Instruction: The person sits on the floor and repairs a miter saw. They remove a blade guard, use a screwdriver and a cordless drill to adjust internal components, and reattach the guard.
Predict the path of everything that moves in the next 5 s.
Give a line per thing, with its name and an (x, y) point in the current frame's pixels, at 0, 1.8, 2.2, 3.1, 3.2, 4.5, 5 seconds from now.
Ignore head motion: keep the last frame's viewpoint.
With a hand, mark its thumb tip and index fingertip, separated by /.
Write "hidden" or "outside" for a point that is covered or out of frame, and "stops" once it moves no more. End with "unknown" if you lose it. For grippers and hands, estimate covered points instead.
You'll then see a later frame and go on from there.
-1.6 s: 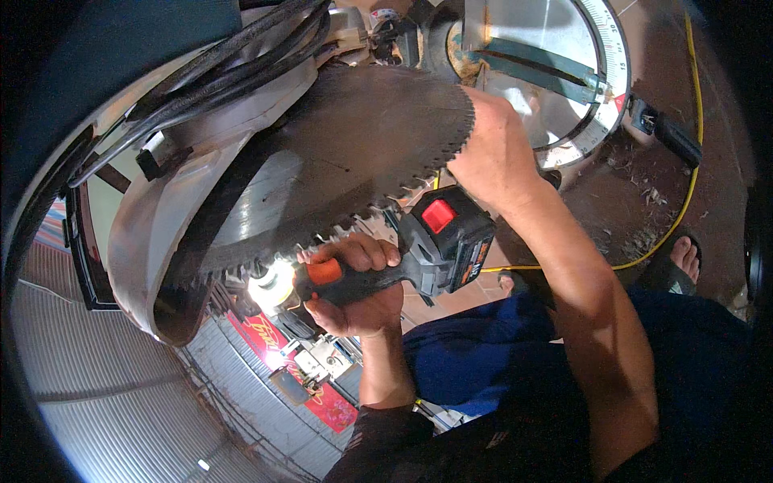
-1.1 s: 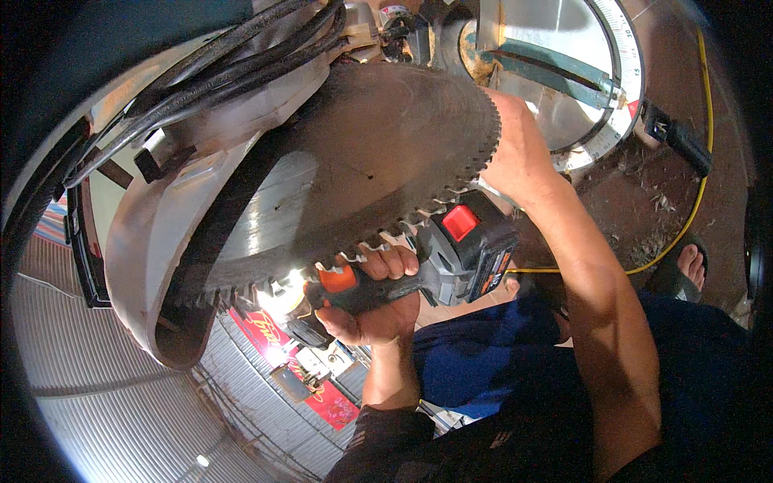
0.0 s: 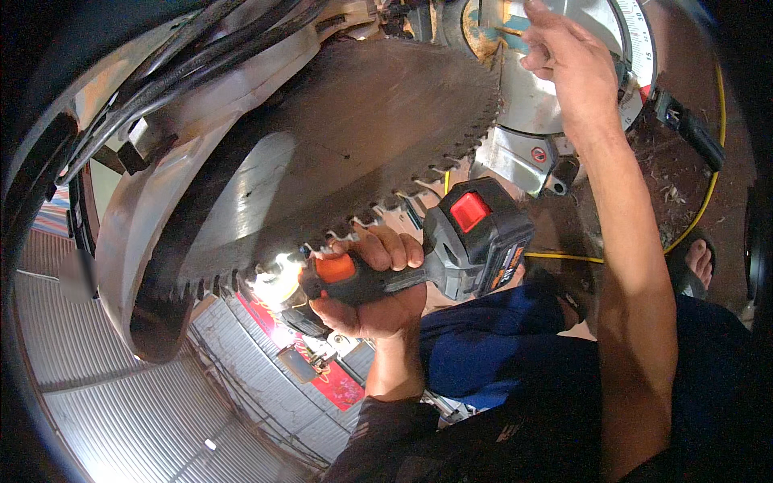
gray and orange cordless drill: (380, 278) (344, 281) (331, 277) (332, 278) (331, 277) (449, 252) (466, 257)
left hand: (305, 318)/(340, 245) (370, 238)/(377, 199) (360, 238)/(369, 201) (370, 242)/(382, 221) (368, 243)/(382, 219) (476, 239)/(453, 226) (477, 249)/(462, 236)

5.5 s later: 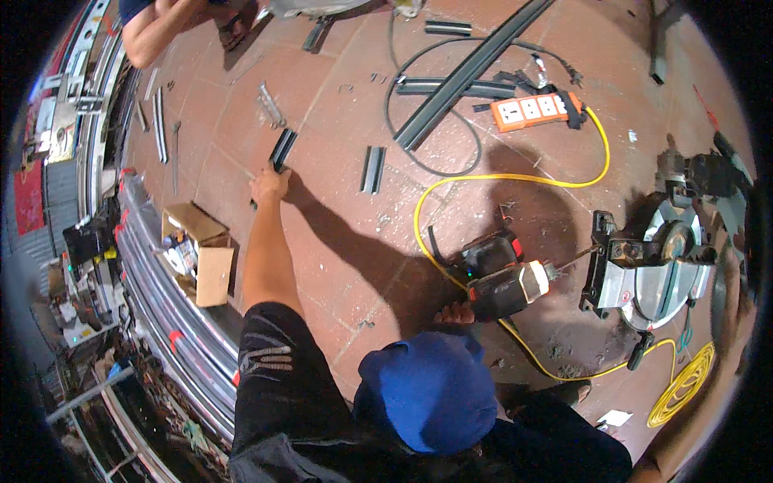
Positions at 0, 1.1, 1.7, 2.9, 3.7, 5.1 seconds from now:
gray and orange cordless drill: (502, 280) (642, 334) (661, 359) (650, 382) (650, 376) (570, 240)
medium-length black profile strip: (274, 165) hidden hidden hidden hidden (310, 186)
left hand: (288, 171)/(270, 162) (599, 368)/(642, 336) (635, 389)/(666, 376) (629, 372)/(661, 349) (623, 377)/(654, 352) (566, 278)/(571, 253)
right hand: (735, 249)/(743, 228) (621, 422)/(653, 362) (669, 400)/(674, 380) (669, 407)/(674, 388) (664, 404)/(669, 383) (734, 283)/(728, 264)

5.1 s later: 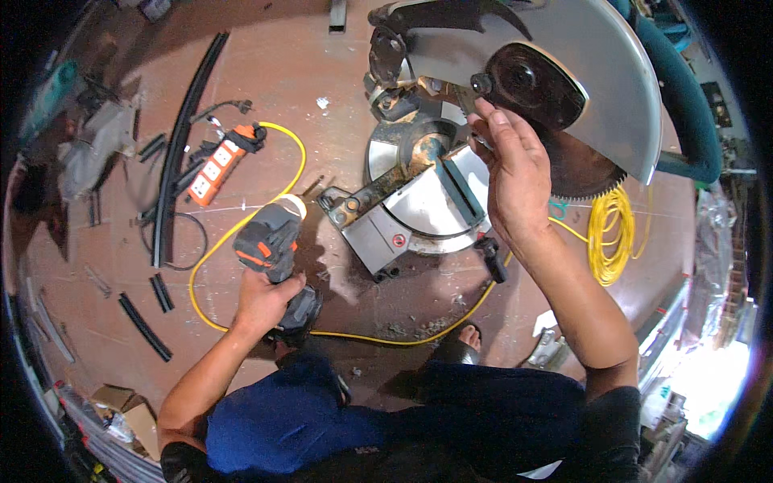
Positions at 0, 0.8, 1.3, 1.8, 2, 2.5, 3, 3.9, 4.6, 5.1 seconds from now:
gray and orange cordless drill: (275, 251) (288, 268) (280, 275) (275, 273) (272, 273) stops
left hand: (301, 280)/(294, 256) (317, 287)/(306, 273) (297, 265)/(300, 262) (288, 280)/(279, 282) (279, 285)/(268, 290) (283, 282)/(271, 286) (284, 306)/(276, 308) (196, 349)/(199, 354) (107, 273)/(107, 277) (93, 273)/(92, 276)
right hand: (497, 114)/(482, 106) (536, 106)/(509, 100) (545, 99)/(517, 97) (527, 80)/(504, 86) (525, 84)/(500, 85) (514, 87)/(493, 84) (497, 89)/(479, 81) (449, 70)/(470, 87) (548, 100)/(558, 94) (515, 109)/(505, 105)

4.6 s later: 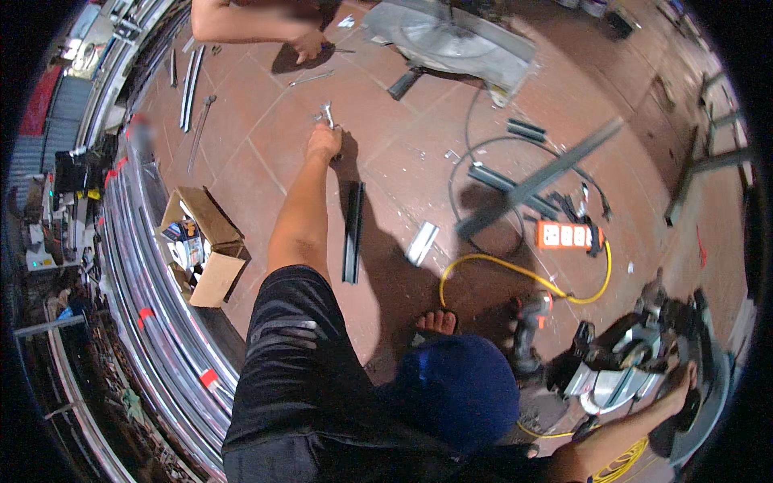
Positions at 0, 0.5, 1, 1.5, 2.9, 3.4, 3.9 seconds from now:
silver combination wrench: (329, 116) (329, 116) (329, 116) (329, 116) (659, 407) (663, 410) (666, 376)
left hand: (336, 129)/(328, 129) (316, 109)/(307, 107) (341, 94)/(336, 90) (331, 79)/(334, 79) (663, 394)/(656, 413) (668, 399)/(661, 418) (666, 376)/(653, 378)
right hand: (682, 382)/(688, 385) (672, 375)/(671, 368) (675, 405)/(678, 392) (671, 399)/(680, 385) (674, 460)/(674, 450) (678, 457)/(674, 446) unknown

